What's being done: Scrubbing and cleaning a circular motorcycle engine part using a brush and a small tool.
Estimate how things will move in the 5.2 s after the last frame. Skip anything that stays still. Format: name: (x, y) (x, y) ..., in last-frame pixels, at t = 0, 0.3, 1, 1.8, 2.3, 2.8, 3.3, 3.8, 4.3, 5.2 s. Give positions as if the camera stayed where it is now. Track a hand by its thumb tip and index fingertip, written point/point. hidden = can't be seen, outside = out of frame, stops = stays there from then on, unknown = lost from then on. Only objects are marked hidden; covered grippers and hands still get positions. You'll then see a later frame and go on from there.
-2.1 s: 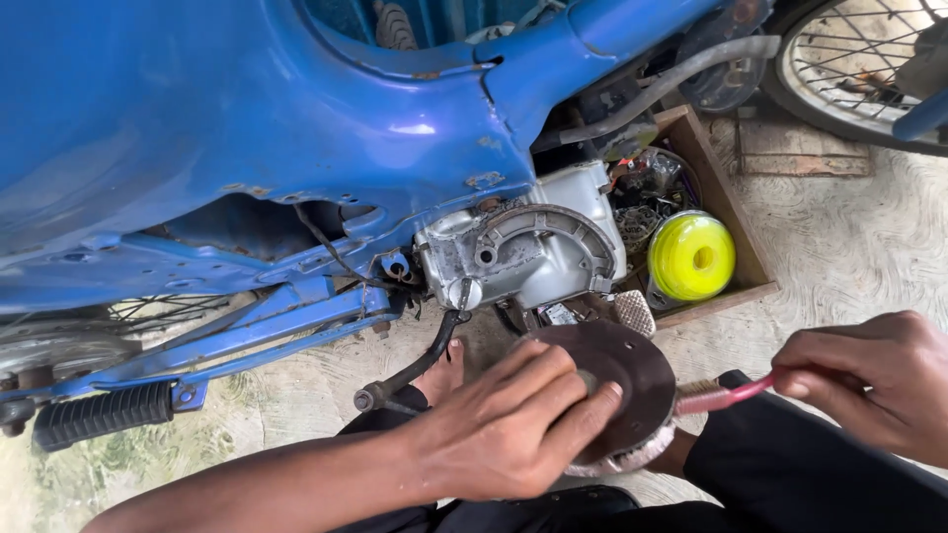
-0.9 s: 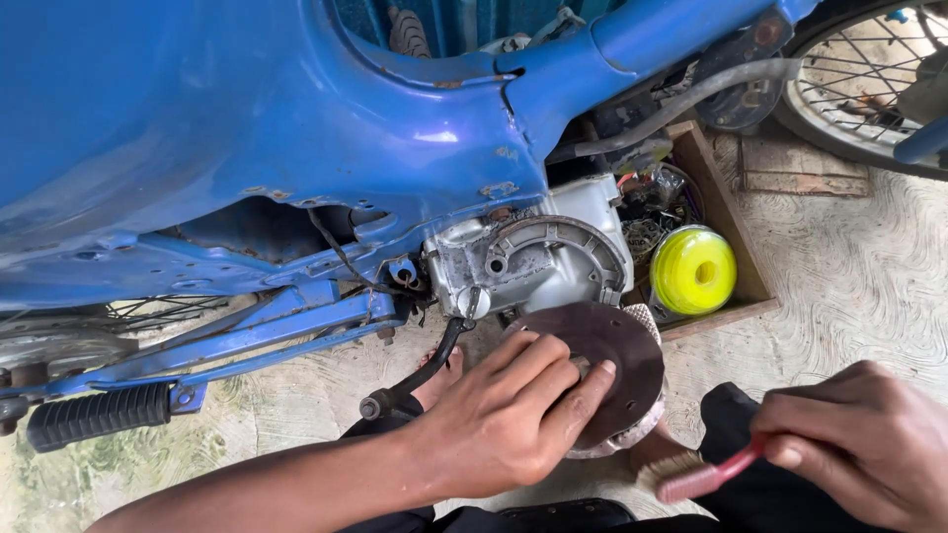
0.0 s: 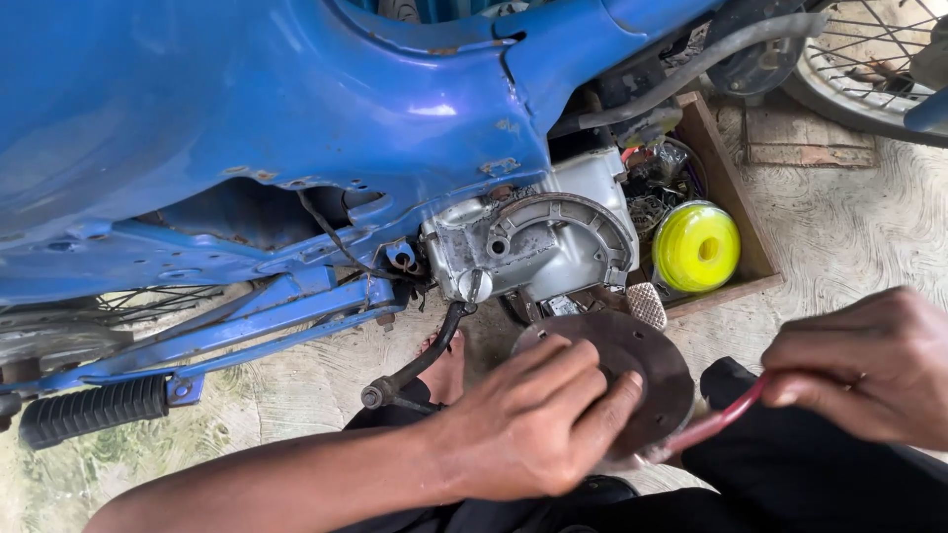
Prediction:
round rusty metal engine part: (604, 389) (603, 398) (578, 407) (541, 427) (520, 465) (521, 446) (535, 421) (558, 405) (551, 411) (568, 413)
red-handled toothbrush: (718, 419) (779, 351) (759, 344) (692, 337) (661, 334) stops
thin metal pick tool: hidden hidden hidden hidden hidden hidden (644, 306) (679, 390) (646, 439) (656, 442)
left hand: (618, 399)/(623, 379) (610, 408)/(623, 391) (585, 415)/(600, 396) (555, 451)/(554, 441) (455, 511)/(446, 483) (488, 486)/(479, 469) (548, 449)/(521, 446) (581, 425)/(570, 398) (567, 419)/(573, 398) (581, 419)/(591, 402)
right hand: (765, 393)/(779, 384) (828, 340)/(829, 342) (787, 351)/(787, 355) (632, 323)/(633, 302) (599, 295)/(608, 290) (610, 291)/(615, 291) (663, 311)/(659, 303) (703, 397)/(685, 373) (668, 451)/(659, 436) (655, 443)/(660, 437)

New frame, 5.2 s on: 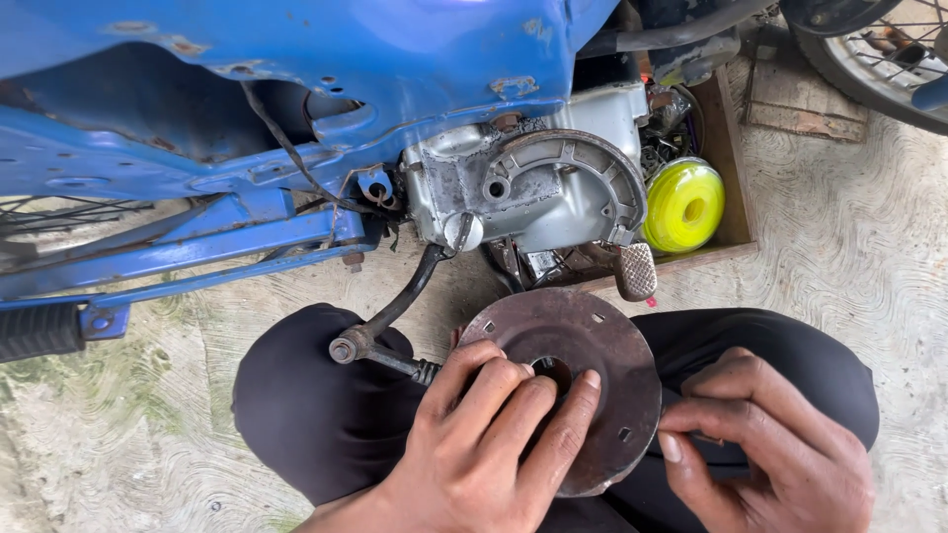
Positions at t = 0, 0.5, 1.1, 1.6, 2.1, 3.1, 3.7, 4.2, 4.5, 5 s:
round rusty metal engine part: (558, 389) (559, 399) (536, 388) stops
thin metal pick tool: (664, 428) (644, 425) (645, 411) (651, 422) (649, 432) (651, 430) (656, 422) (651, 447) (644, 458) (651, 439)
left hand: (574, 397)/(593, 377) (600, 427)/(568, 380) (595, 417)/(579, 371) (549, 380)/(566, 368) (556, 386)/(568, 371) (571, 407)/(569, 372) (561, 394)/(569, 372) (557, 393)/(568, 367) stops
right hand: (662, 429)/(670, 423) (647, 426)/(653, 411) (649, 421)/(650, 409) (654, 428)/(665, 416) (648, 434)/(661, 426) (662, 422)/(662, 425) (667, 428)/(679, 425) (659, 461)/(674, 451) (645, 469)/(659, 461) (656, 444)/(673, 444)

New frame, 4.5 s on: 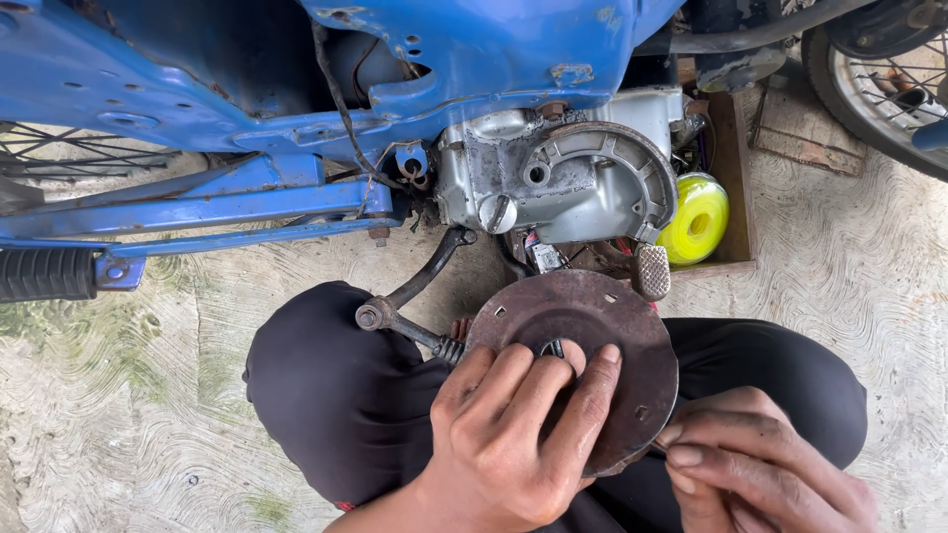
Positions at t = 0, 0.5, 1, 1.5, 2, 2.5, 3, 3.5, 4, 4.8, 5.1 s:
round rusty metal engine part: (572, 370) (573, 370) (572, 368) (572, 388) (570, 406) (571, 410) (576, 402) stops
thin metal pick tool: (664, 449) (670, 431) (654, 438) (682, 416) (702, 418) (669, 426) (673, 421) (674, 416) (671, 428) (674, 409) (672, 425)
left hand: (589, 363)/(610, 347) (589, 370)/(610, 343) (592, 376)/(610, 342) (600, 400)/(612, 373) (591, 409)/(602, 404) (582, 433)/(608, 419) (593, 419)/(611, 411) (593, 420)/(615, 409) (596, 415)/(611, 415) (589, 418)/(605, 409) (589, 417)/(606, 408)
right hand: (663, 459)/(679, 451) (674, 436)/(692, 436) (656, 443)/(672, 444) (692, 423)/(706, 417) (721, 429)/(731, 428) (672, 438)/(678, 426) (682, 429)/(684, 421) (680, 424)/(680, 414) (680, 432)/(683, 427) (686, 415)/(683, 406) (683, 431)/(683, 422)

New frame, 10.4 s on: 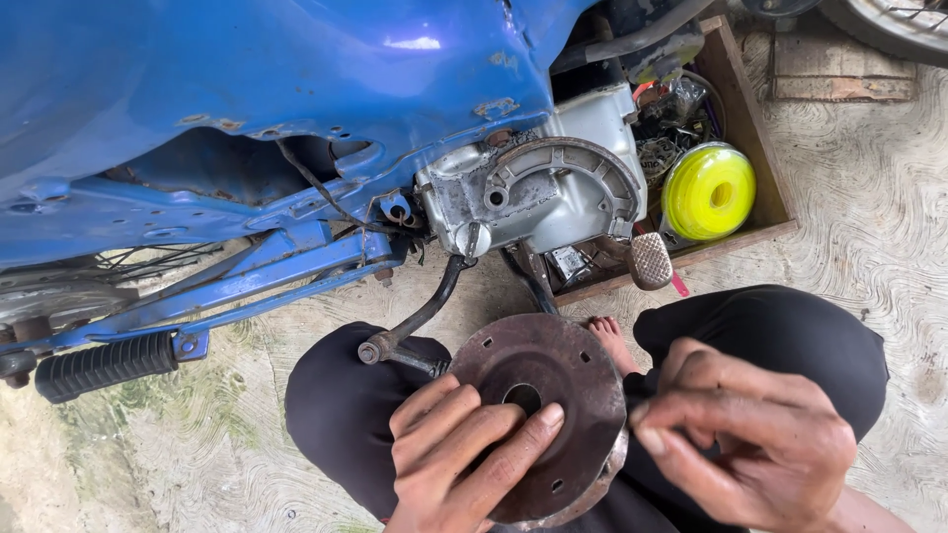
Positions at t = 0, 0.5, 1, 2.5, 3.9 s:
thin metal pick tool: (633, 425) (633, 417) (630, 433) (636, 431) (623, 466)
right hand: (645, 430)/(644, 420) (643, 420)/(642, 414) (644, 441)/(644, 432) (644, 433)/(648, 430) (641, 471)/(636, 461)

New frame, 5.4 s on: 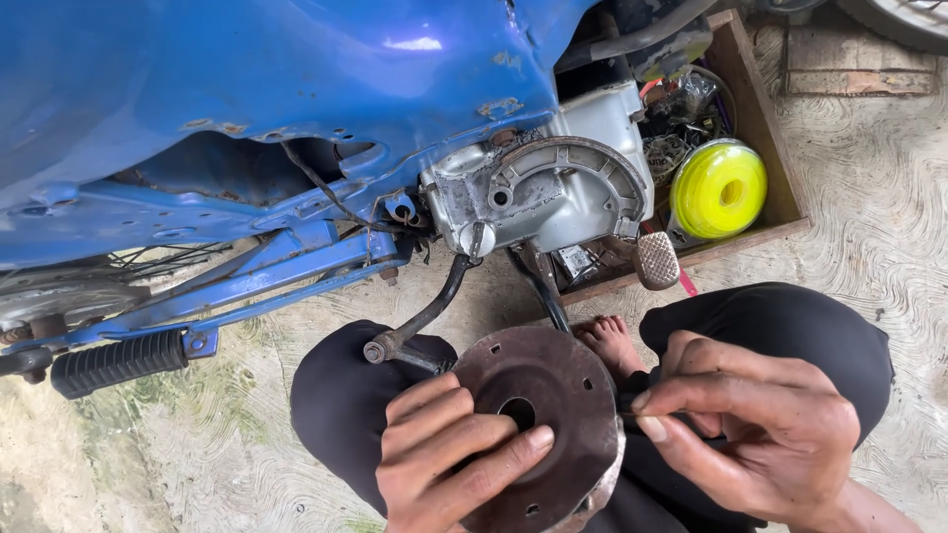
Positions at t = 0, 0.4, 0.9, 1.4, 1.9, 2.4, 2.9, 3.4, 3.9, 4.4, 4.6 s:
round rusty metal engine part: (530, 429) (526, 428) (522, 429) (511, 439) (568, 368) (569, 369) (566, 377) (564, 376) (568, 380) stops
thin metal pick tool: (631, 413) (619, 407) (618, 427) (616, 427) (633, 432) (631, 431) (637, 433) (636, 434) (678, 438) (696, 468) (676, 454)
left hand: (549, 458)/(553, 439) (582, 483)/(548, 433) (538, 436)/(533, 431) (506, 474)/(513, 443) (562, 414)/(575, 368) (575, 410)/(604, 355) (569, 406)/(598, 367) (566, 398)/(593, 360) (566, 403)/(595, 365) (563, 409)/(596, 365) (566, 418)/(597, 366)
right hand: (647, 417)/(647, 412) (633, 410)/(628, 402) (646, 434)/(627, 424) (642, 432)/(632, 421) (641, 437)/(639, 432) (643, 447)/(649, 422) (658, 430)/(652, 425) (655, 436)/(647, 422) (689, 462)/(705, 444) (719, 482)/(736, 460) (697, 482)/(718, 470)

